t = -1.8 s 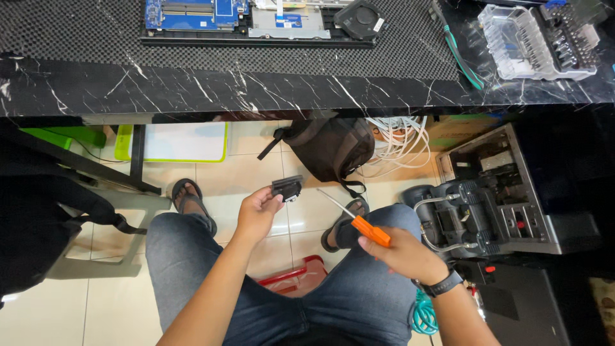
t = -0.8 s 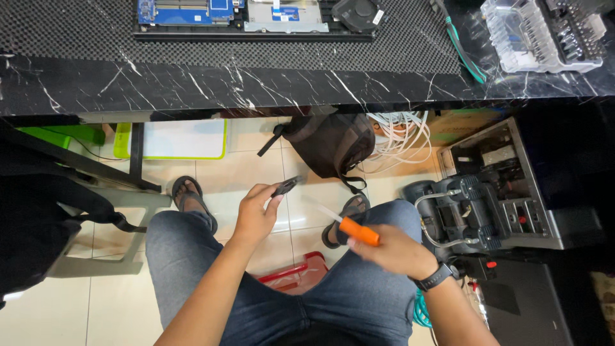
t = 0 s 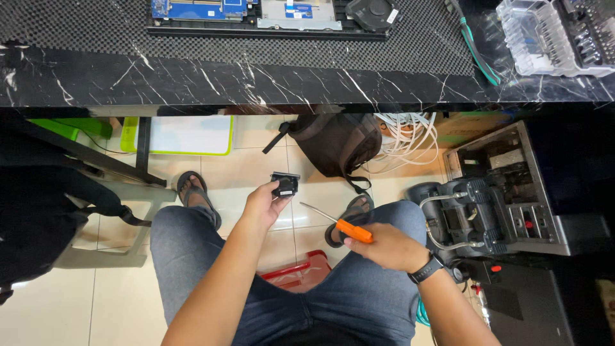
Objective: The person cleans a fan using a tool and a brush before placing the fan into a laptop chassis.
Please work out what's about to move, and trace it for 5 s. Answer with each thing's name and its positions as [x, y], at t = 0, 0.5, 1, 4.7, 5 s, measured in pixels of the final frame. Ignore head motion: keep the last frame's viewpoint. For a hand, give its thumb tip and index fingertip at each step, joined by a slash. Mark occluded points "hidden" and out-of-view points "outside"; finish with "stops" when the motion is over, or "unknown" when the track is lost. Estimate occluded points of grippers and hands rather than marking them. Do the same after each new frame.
black laptop cooling fan: [284, 185] [291, 175] [302, 172] outside outside
orange air blow gun: [354, 231] [360, 221] [372, 210] hidden hidden
left hand: [277, 179]/[278, 181] [283, 174]/[280, 175] [295, 175]/[291, 172] outside outside
right hand: [346, 236]/[354, 242] [357, 225]/[363, 229] [366, 222]/[370, 227] [363, 95]/[356, 104] outside

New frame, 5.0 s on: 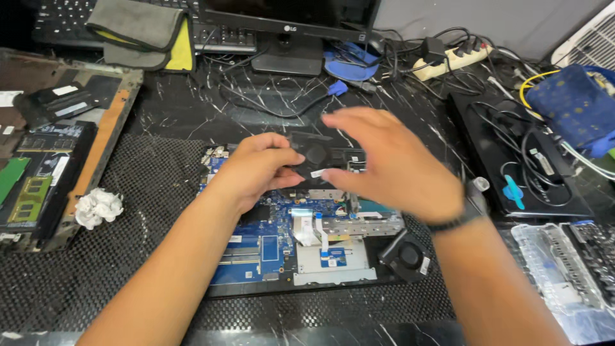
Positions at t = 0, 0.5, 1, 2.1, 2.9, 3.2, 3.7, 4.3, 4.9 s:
black laptop cooling fan: [311, 154] [322, 146] [302, 170] [291, 180] [295, 180] stops
left hand: [302, 157]/[287, 154] [275, 172]/[285, 177] [262, 183]/[267, 182] [242, 172]/[251, 170] [279, 184]/[279, 168] [284, 193]/[281, 170] [283, 195]/[282, 171] [283, 192]/[282, 170] [301, 159]/[298, 147]
right hand: [328, 183]/[327, 132] [319, 171]/[311, 128] [298, 191]/[295, 151] [287, 202]/[290, 166] [305, 184]/[305, 162] [311, 190]/[309, 169] [310, 193]/[306, 168] [316, 184]/[310, 162] [410, 258]/[413, 209]

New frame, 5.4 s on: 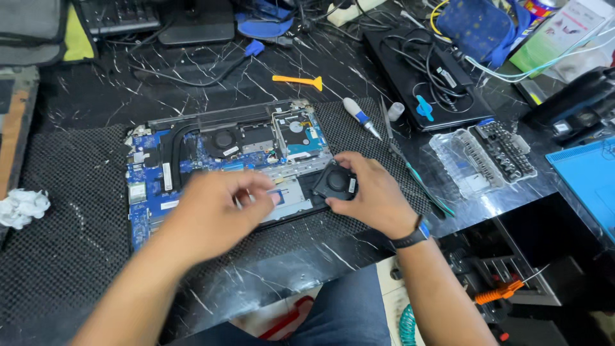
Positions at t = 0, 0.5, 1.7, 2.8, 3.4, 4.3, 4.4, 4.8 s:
black laptop cooling fan: [335, 182] [357, 218] [363, 251] [368, 248] [335, 304] [290, 344] [285, 345] [272, 332]
teal and grey toothbrush: [420, 181] [420, 181] [407, 173] [411, 176] [452, 256] outside outside outside
left hand: [272, 201]/[276, 193] [334, 234]/[332, 227] [346, 250]/[346, 256] [350, 245]/[340, 258] [318, 307]/[323, 300] outside/[277, 342] outside/[272, 339] outside/[256, 330]
right hand: [331, 204]/[337, 159] [345, 235]/[368, 200] [413, 185]/[415, 182] [418, 186]/[419, 183] [451, 276]/[453, 271] outside outside outside

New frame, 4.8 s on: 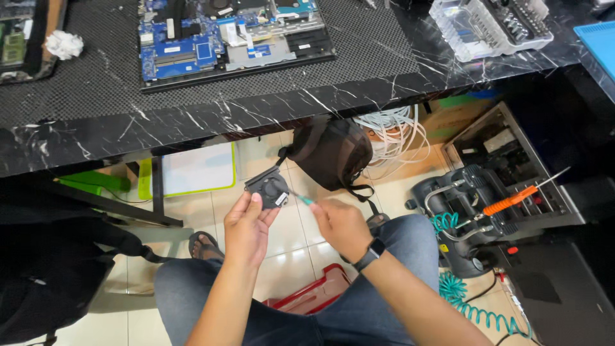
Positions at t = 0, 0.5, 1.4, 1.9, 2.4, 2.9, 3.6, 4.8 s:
black laptop cooling fan: [269, 188] [268, 184] [278, 196] [274, 197] [274, 199] [285, 197] [279, 198] [267, 192]
teal and grey toothbrush: [307, 201] [316, 190] [327, 183] [317, 202] [307, 210] [302, 206] [308, 204] [301, 223]
left hand: [255, 196]/[255, 185] [253, 192]/[255, 183] [268, 203]/[266, 190] [264, 212]/[266, 198] [261, 206]/[263, 198] [273, 200]/[269, 187] [275, 208]/[266, 184] [260, 195]/[249, 180]
right hand: [309, 215]/[312, 219] [315, 207]/[320, 213] [330, 194]/[330, 197] [321, 214]/[328, 228] [311, 212]/[321, 227] [308, 211]/[315, 211] [314, 207]/[321, 207] [313, 229]/[316, 230]

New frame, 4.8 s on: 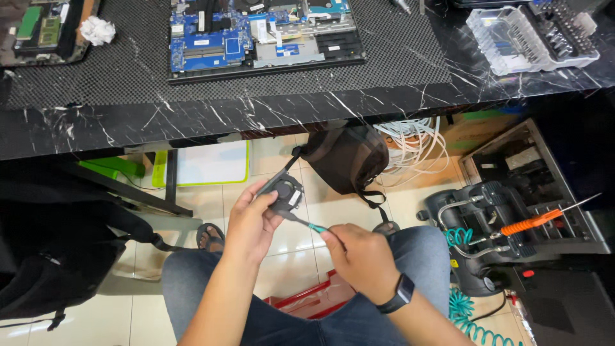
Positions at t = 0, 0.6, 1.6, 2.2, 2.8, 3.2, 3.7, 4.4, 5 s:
black laptop cooling fan: [283, 192] [289, 201] [289, 212] [296, 205] [305, 211] [311, 212] [321, 197] [328, 181] [323, 173]
teal and grey toothbrush: [316, 228] [315, 228] [325, 220] [331, 206] [351, 214] [355, 211] [359, 213] [372, 184] [384, 167]
left hand: [276, 195]/[266, 179] [283, 214]/[287, 211] [285, 216]/[297, 202] [290, 210]/[296, 192] [298, 214]/[297, 200] [297, 216]/[305, 220] [299, 200]/[310, 210] [311, 182]/[315, 193] [305, 174]/[308, 181]
right hand: [328, 235]/[331, 236] [329, 229]/[330, 228] [337, 219]/[334, 225] [343, 207]/[351, 223] [361, 215]/[361, 236] [368, 222]/[371, 236] [377, 215]/[377, 218] [370, 204]/[377, 209] [386, 185]/[398, 202]

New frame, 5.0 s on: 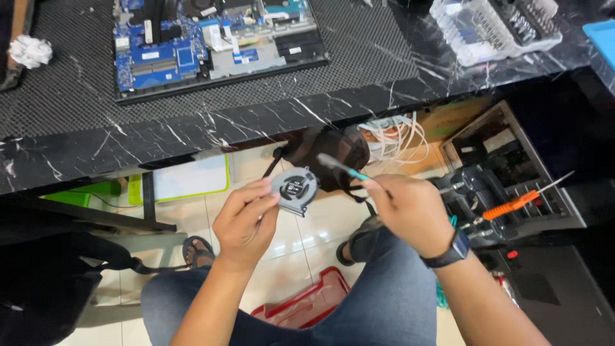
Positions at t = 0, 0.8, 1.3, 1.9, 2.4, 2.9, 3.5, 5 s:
black laptop cooling fan: [294, 189] [281, 241] [244, 251] [273, 260] [277, 237] [279, 233] [290, 226] [302, 221]
orange air blow gun: [511, 205] [511, 205] [532, 198] [531, 204] [554, 229] [343, 278] [341, 260] [359, 232]
teal and grey toothbrush: [358, 175] [380, 52] [399, 72] stops
left hand: [276, 192]/[279, 200] [284, 245]/[282, 236] [249, 259]/[238, 242] [271, 253]/[270, 254] [273, 232]/[272, 230] [271, 227]/[272, 226] [286, 220]/[286, 218] [297, 230]/[298, 220]
right hand: [361, 195]/[375, 210] [391, 67]/[387, 64] [525, 189]/[544, 196] [512, 200]/[517, 204] [528, 232]/[517, 218] [337, 288]/[353, 301] [340, 267]/[353, 276] [356, 248]/[366, 255]

